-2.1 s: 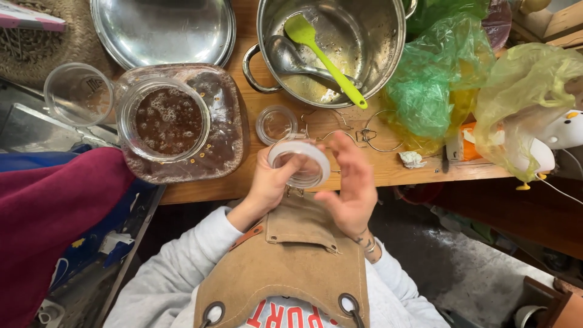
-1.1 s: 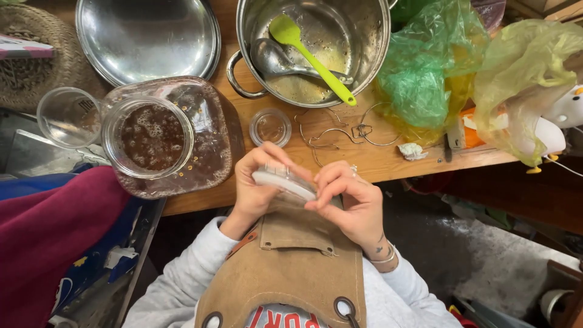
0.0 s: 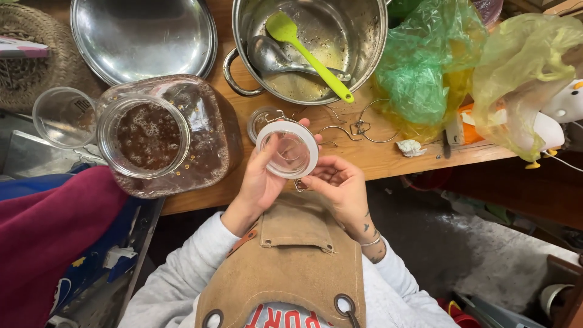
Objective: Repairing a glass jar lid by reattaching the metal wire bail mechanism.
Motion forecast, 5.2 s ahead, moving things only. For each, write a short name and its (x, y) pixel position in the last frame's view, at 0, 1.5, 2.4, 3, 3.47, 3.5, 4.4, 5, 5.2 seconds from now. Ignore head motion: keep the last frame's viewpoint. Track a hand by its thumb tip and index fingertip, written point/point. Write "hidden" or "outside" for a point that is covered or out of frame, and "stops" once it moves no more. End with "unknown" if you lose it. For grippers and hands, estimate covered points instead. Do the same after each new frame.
glass lid with white gasket: (287, 149) (296, 149) (298, 149) (302, 148) (299, 152) (298, 152) (292, 168) stops
wire lid ring with clasp loop: (290, 153) (304, 154) (307, 153) (310, 152) (313, 159) (314, 159) (355, 157) (388, 155) (392, 145)
left hand: (276, 133)/(290, 121) (278, 139)/(274, 139) (269, 138)/(288, 127) (277, 146)/(290, 126) (295, 164)/(290, 128) (303, 175)/(290, 128) (300, 174)/(294, 146) (301, 176)/(284, 152) (294, 168)/(284, 153)
right hand: (301, 178)/(308, 161) (330, 152)/(324, 150) (341, 149)/(333, 150) (344, 149)/(334, 147) (328, 155)/(333, 150) (328, 155)/(332, 150) (384, 162)/(377, 156) (426, 161)/(420, 150) (430, 148)/(420, 139)

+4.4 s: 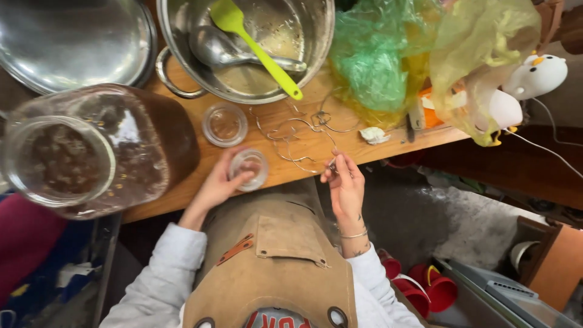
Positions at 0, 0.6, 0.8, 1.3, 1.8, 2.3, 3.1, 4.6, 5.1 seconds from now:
glass lid with white gasket: (248, 169) (247, 170) (247, 173) (246, 181) (245, 174) (246, 171) (268, 143) (234, 172) (226, 177)
wire lid ring with clasp loop: (317, 150) (349, 146) (351, 137) (227, 127) stops
wire collar with latch lever: (328, 118) (328, 118) (328, 118) (328, 118) (330, 116) (374, 106) (296, 140) (330, 124) (306, 121)
left hand: (256, 175)/(248, 145) (258, 176)/(239, 152) (249, 169)/(239, 154) (235, 173)/(236, 154) (235, 164)/(234, 148) (231, 156)/(242, 156) (241, 129)/(269, 127) (215, 152)/(227, 151) (218, 163)/(220, 159)
right hand: (339, 157)/(334, 151) (380, 154)/(375, 143) (381, 142)/(373, 133) (269, 145)/(263, 126) (337, 128)/(339, 126) (394, 127)/(385, 118) (304, 151)/(299, 145) (325, 133)/(323, 131) (248, 140)/(243, 133)

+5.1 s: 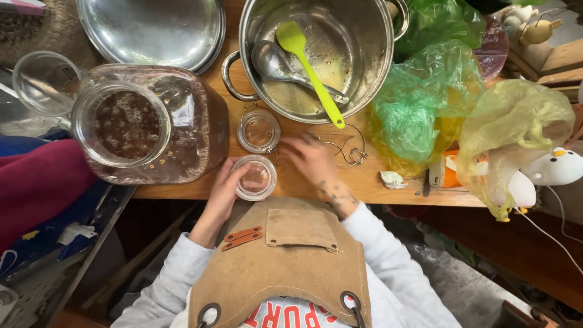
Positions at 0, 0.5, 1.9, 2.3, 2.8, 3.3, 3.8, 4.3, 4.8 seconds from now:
glass lid with white gasket: (253, 178) (259, 167) (250, 167) (94, 127) (123, 130) (107, 126) (81, 130) (66, 146) (80, 143)
wire lid ring with clasp loop: (261, 133) (273, 163) (271, 168) (154, 124) (182, 131) (177, 133) (168, 130) (176, 123) (207, 116)
left hand: (251, 163)/(252, 160) (239, 151)/(249, 148) (200, 171)/(227, 136) (18, 146)/(45, 135) (120, 106)/(108, 62) (110, 122)/(111, 72) (29, 137)/(65, 84) (15, 139)/outside (64, 134)/(58, 89)
right hand: (283, 149)/(281, 142) (292, 161)/(290, 158) (291, 152)/(283, 151) (129, 93)/(135, 95) (140, 92)/(149, 92) (166, 154)/(164, 134) (182, 150)/(181, 140) (176, 142)/(174, 132) (191, 138)/(191, 129)

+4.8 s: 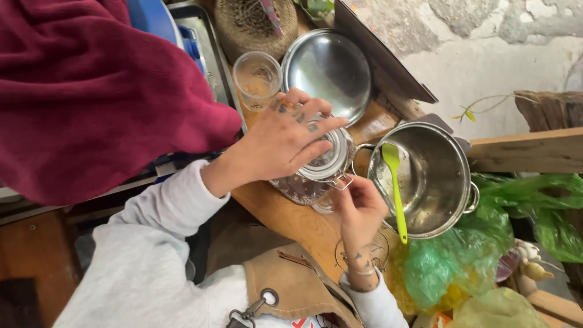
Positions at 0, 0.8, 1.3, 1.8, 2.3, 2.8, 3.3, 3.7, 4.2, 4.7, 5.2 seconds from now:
glass lid with white gasket: (325, 153) (358, 157) (373, 160) (379, 150) (387, 149) (402, 156) (401, 159) (400, 160) (413, 165) (436, 177) (409, 256)
wire lid ring with clasp loop: (334, 169) (336, 169) (336, 168) (336, 164) (333, 163) (337, 165) (342, 166) (340, 166) (337, 166) (345, 169) (352, 254)
left hand: (329, 145)/(345, 122) (328, 140)/(349, 124) (331, 143)/(352, 124) (334, 182)/(352, 124) (336, 181)/(350, 122) (340, 180)/(354, 123) (340, 180)/(355, 122) (340, 180)/(354, 122) (338, 191)/(359, 127) (350, 188)/(362, 119) (345, 261)/(378, 231)
right hand: (339, 183)/(343, 178) (343, 203)/(355, 187) (338, 188)/(339, 183) (339, 185)/(347, 173) (332, 194)/(339, 175) (334, 180)/(357, 171) (343, 189)/(373, 167) (331, 186)/(357, 159) (332, 185)/(348, 177) (344, 187)/(356, 176) (344, 268)/(350, 258)

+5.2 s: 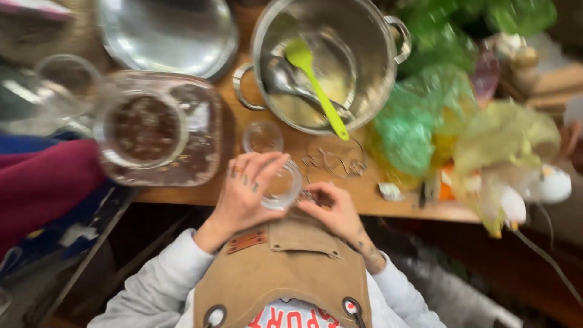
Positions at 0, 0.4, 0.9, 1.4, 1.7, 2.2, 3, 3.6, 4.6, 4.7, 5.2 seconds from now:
glass lid with white gasket: (279, 183) (286, 181) (286, 181) (287, 179) (289, 177) (295, 177) (305, 180) (305, 180) (305, 180) (305, 180) (293, 182)
wire lid ring with clasp loop: (291, 190) (287, 186) (287, 187) (289, 187) (290, 187) (290, 188) (280, 163) (294, 169) (280, 160) (270, 158) (291, 187)
curved wire with hooked ends: (314, 164) (314, 164) (327, 184) (354, 166) (349, 167) (364, 174) (357, 194) (319, 186) (344, 176) (346, 179) (363, 184)
left hand: (287, 202)/(285, 157) (283, 199)/(282, 159) (280, 199)/(285, 161) (287, 203)/(289, 162) (293, 205)/(288, 160) (295, 207)/(288, 160) (307, 191)/(264, 140) (313, 195)/(299, 140) (290, 174)/(297, 148) (282, 175)/(284, 143) (274, 204)/(292, 168)
right hand: (299, 204)/(303, 189) (332, 196)/(339, 191) (331, 197)/(332, 196) (379, 177)/(377, 173) (374, 178)/(369, 172) (375, 184)/(371, 178) (358, 197)/(355, 192) (309, 198)/(304, 192) (318, 196)/(344, 142) (320, 199)/(347, 146) (338, 196)/(367, 150)

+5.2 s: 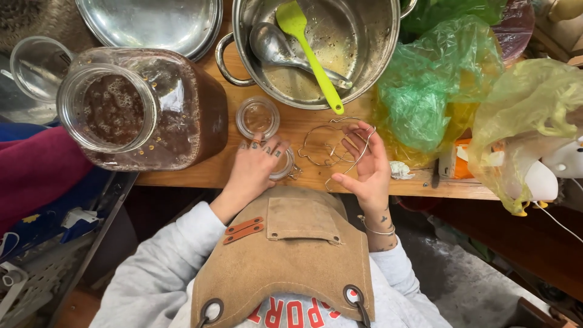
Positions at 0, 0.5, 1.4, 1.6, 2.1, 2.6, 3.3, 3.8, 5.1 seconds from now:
glass lid with white gasket: (278, 161) (290, 163) (281, 159) (279, 156) (257, 146) (257, 154) (260, 157) (257, 152) (249, 145)
wire lid ring with clasp loop: (286, 167) (266, 150) (271, 148) (275, 148) (265, 138) (265, 142) (268, 144) (261, 140) (248, 139)
curved wire with hooked ends: (355, 161) (330, 180) (330, 196) (326, 196) (320, 196) (314, 165) (306, 163) (323, 166) (324, 189)
left hand: (270, 185)/(286, 146) (279, 178)/(290, 131) (268, 181)/(307, 124) (266, 187)/(305, 123) (278, 163)/(287, 113) (252, 132)/(292, 127) (254, 137)/(297, 124) (251, 133)/(279, 123) (237, 128)/(258, 121)
right hand: (329, 176)/(363, 123) (339, 155)/(321, 166) (306, 165)/(313, 178) (303, 161)/(309, 174) (288, 169)/(289, 147) (357, 133)/(339, 138) (306, 135)/(330, 134) (317, 143)/(342, 138) (320, 181)/(311, 161)

